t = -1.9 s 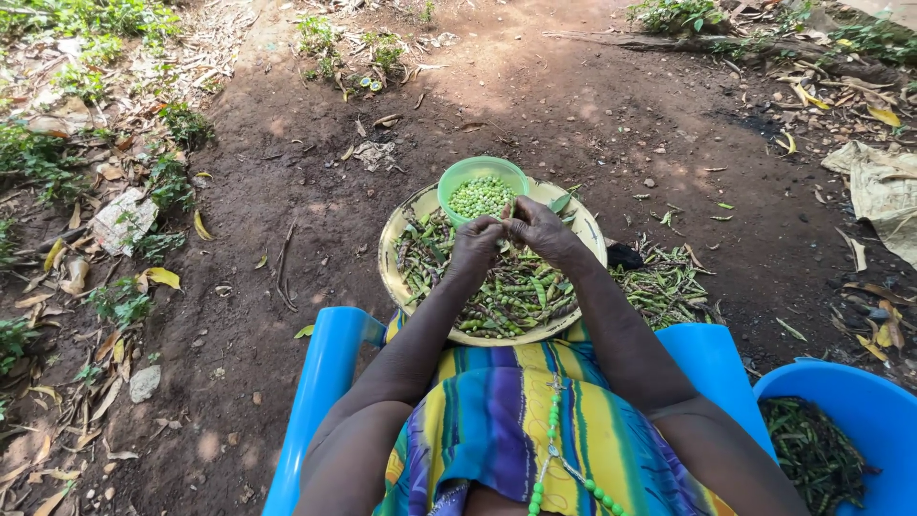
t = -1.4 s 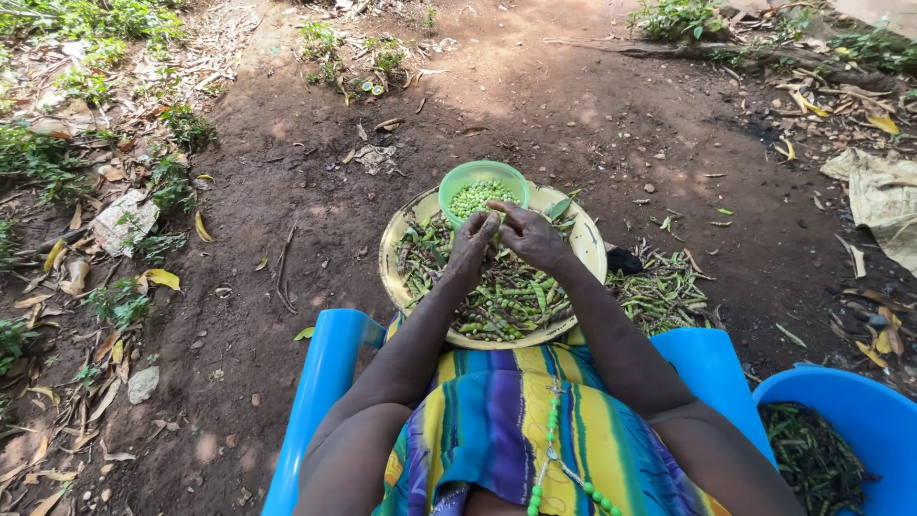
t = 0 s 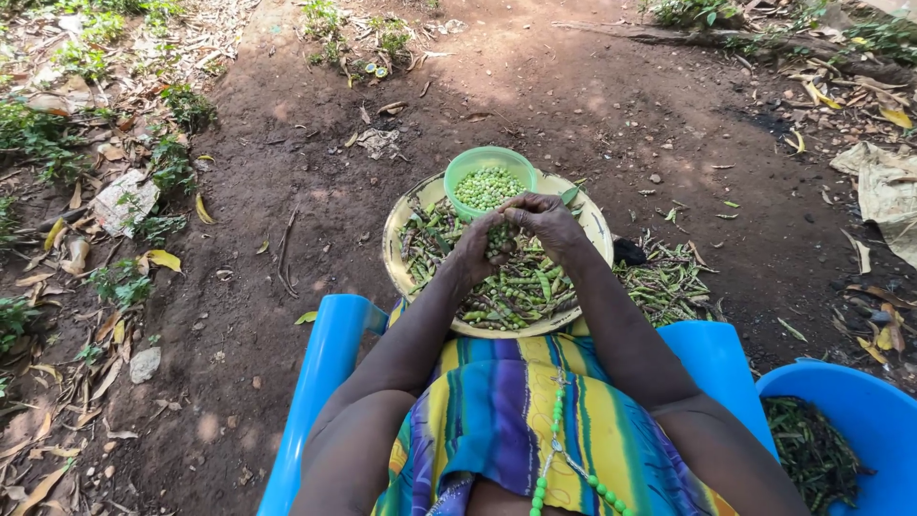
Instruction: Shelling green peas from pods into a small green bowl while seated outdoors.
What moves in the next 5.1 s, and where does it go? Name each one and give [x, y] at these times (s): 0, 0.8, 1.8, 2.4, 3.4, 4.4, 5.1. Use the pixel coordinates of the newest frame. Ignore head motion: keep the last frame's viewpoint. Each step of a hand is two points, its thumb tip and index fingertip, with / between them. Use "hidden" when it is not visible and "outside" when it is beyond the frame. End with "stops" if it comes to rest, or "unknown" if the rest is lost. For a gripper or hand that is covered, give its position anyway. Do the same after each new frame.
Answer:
green pea pod: [506, 211] [544, 200] hidden hidden hidden hidden hidden
green pea pod: hidden hidden [529, 211] [559, 188] [513, 204] [515, 211] [513, 229]
left hand: [501, 215]/[517, 206] [497, 220]/[507, 224] [505, 217]/[519, 225] [511, 218]/[512, 232] [505, 218]/[507, 225] [506, 214]/[508, 227] [512, 221]/[516, 227]
right hand: [508, 213]/[502, 211] [559, 185]/[552, 184] [548, 219]/[544, 231] [543, 188]/[545, 183] [512, 199]/[506, 206] [514, 201]/[518, 207] [515, 203]/[518, 207]

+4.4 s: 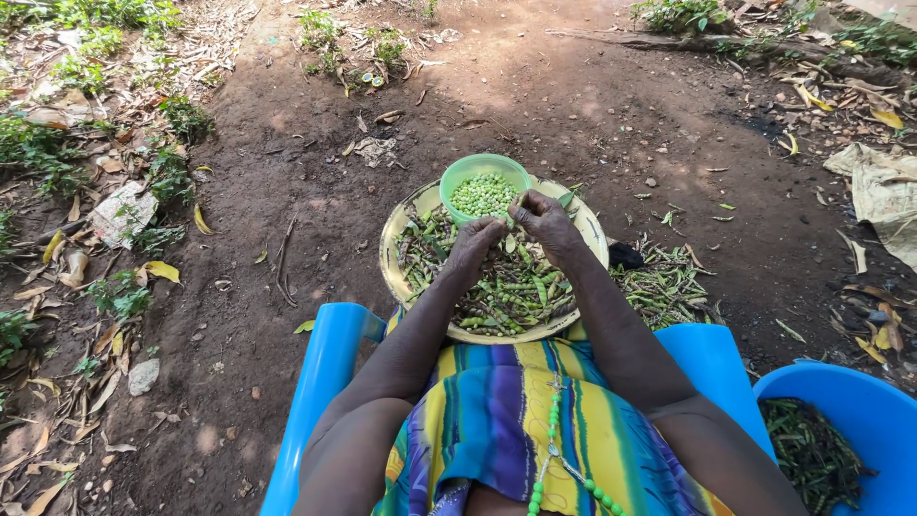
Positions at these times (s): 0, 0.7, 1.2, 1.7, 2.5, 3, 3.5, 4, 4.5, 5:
green pea pod: [512, 218] [509, 235] [508, 235] [504, 226] [497, 217] [487, 217] [484, 223] [486, 220] [498, 225] [519, 215]
left hand: [502, 220]/[505, 233] [508, 227]/[512, 233] [504, 223]/[505, 230] [493, 223]/[492, 229] [490, 209]/[500, 210] [479, 207]/[490, 205] [482, 223]/[489, 223] [483, 216]/[492, 217] [496, 222]/[503, 223] [499, 227]/[511, 228]
right hand: [509, 208]/[514, 213] [511, 210]/[513, 214] [497, 215]/[505, 221] [504, 214]/[494, 209] [502, 217]/[482, 197] [485, 226]/[480, 197] [479, 236]/[475, 207] [480, 226]/[476, 212] [498, 212]/[492, 218] [523, 192]/[519, 206]

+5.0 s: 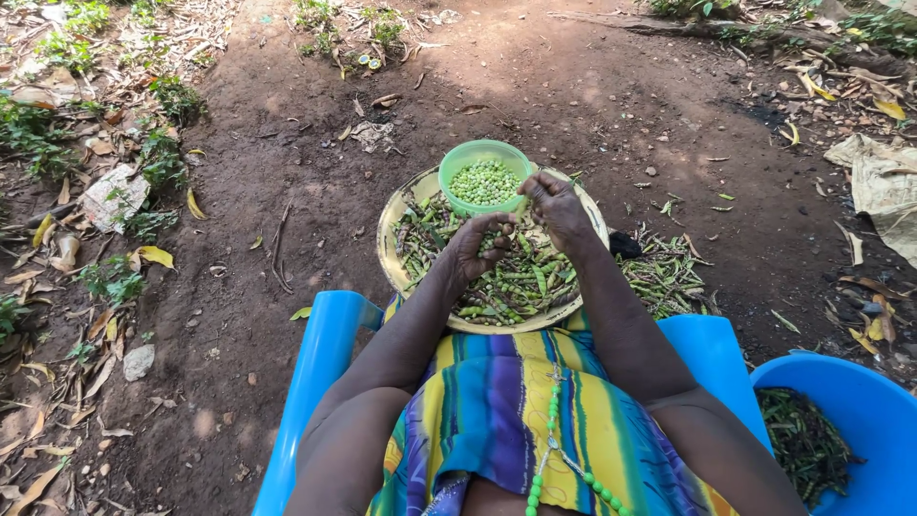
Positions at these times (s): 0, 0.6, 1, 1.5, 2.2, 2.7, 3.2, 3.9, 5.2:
handful of shelled green peas: [489, 241] [463, 224] [444, 194] hidden hidden hidden hidden hidden hidden
left hand: [502, 217]/[514, 218] [452, 196]/[476, 200] [424, 171]/[448, 167] [464, 143]/[479, 140] [505, 199]/[516, 189] [522, 213]/[518, 203] [523, 209]/[528, 223] [521, 221]/[523, 234] [519, 225]/[525, 227]
right hand: [527, 181]/[523, 196] [519, 249]/[526, 238] [525, 253]/[523, 239] [524, 252]/[522, 232] [531, 239]/[533, 225] [527, 207]/[526, 212] [534, 197]/[529, 198] [531, 207]/[528, 215] [536, 205]/[525, 201]

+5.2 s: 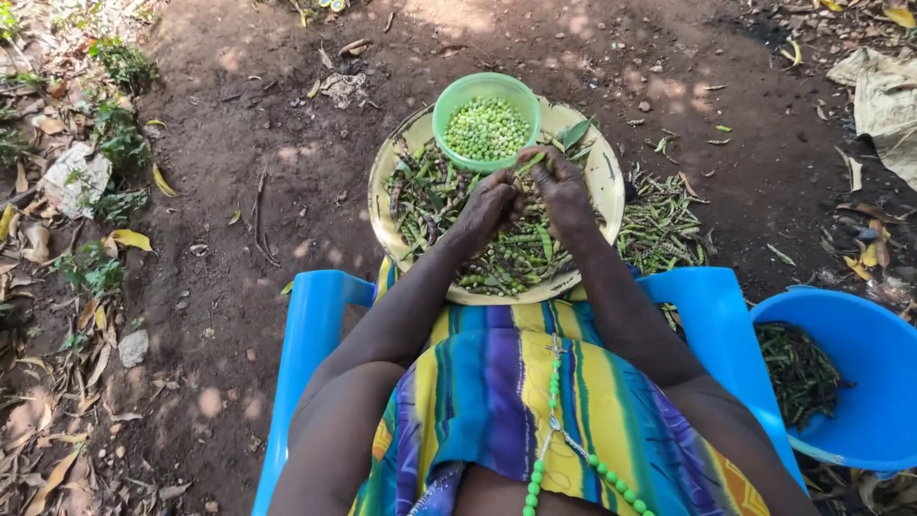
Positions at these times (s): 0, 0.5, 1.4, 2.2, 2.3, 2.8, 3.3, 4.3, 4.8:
green pea pod: [529, 165] [520, 182] hidden hidden hidden hidden hidden hidden hidden
green pea pod: hidden hidden hidden [539, 160] [541, 158] [546, 152] [539, 152] [538, 159] [520, 159]
left hand: [514, 185]/[520, 188] [524, 182]/[518, 194] [508, 237]/[502, 235] [527, 183]/[529, 187] [532, 187]/[536, 193] [534, 182]/[532, 195] [523, 184]/[523, 193] [521, 177]/[513, 186] [528, 164]/[524, 160]
right hand: [533, 163]/[520, 159] [515, 189]/[516, 191] [569, 174]/[575, 156] [540, 164]/[538, 161] [544, 161]/[541, 157] [549, 151]/[545, 150] [538, 158]/[534, 155] [527, 169]/[524, 166] [522, 175]/[519, 134]

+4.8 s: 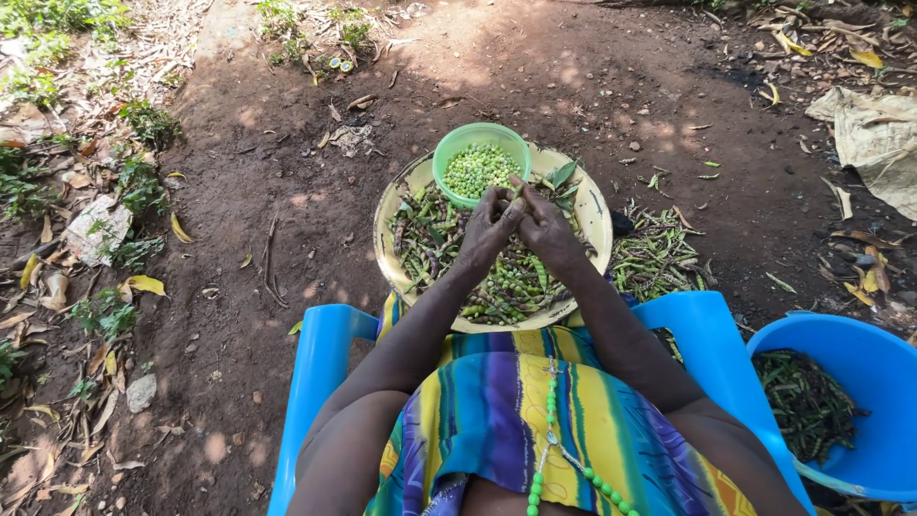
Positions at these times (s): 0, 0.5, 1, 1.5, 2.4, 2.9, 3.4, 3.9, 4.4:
green pea pod: [510, 198] [500, 208] [504, 201] [498, 219] [513, 220] [516, 219] [521, 221] [527, 218] hidden
left hand: [518, 202]/[515, 198] [488, 195]/[507, 204] [501, 196]/[507, 210] [497, 209]/[509, 202] [514, 214]/[521, 223] [512, 219]/[521, 231] [517, 228]/[520, 234] [514, 224]/[516, 240] [479, 199]/[487, 215]
right hand: [513, 212]/[508, 175] [513, 223]/[496, 184] [505, 223]/[498, 184] [501, 230]/[500, 186] [514, 212]/[514, 213] [522, 204]/[521, 207] [527, 199]/[525, 205] [541, 192]/[539, 200] [504, 279]/[504, 252]

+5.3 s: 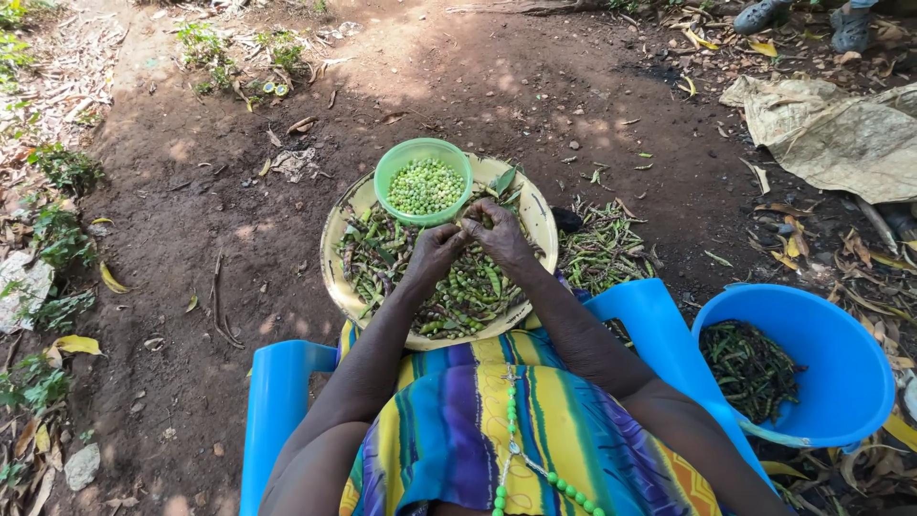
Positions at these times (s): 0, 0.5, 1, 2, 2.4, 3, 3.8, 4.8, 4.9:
left hand: [467, 231]/[475, 236] [454, 226]/[459, 242] [462, 235]/[467, 247] [445, 227]/[443, 235] [451, 219]/[459, 223] [437, 216]/[453, 218] [462, 238]/[466, 231] [435, 230]/[441, 225] [437, 232]/[443, 227]
right hand: [463, 222]/[467, 219] [461, 219]/[455, 223] [464, 213]/[460, 216] [458, 226]/[454, 215] [462, 236]/[444, 205] [460, 236]/[438, 209] [467, 225]/[467, 223] [468, 286]/[450, 281] [468, 283]/[453, 271]

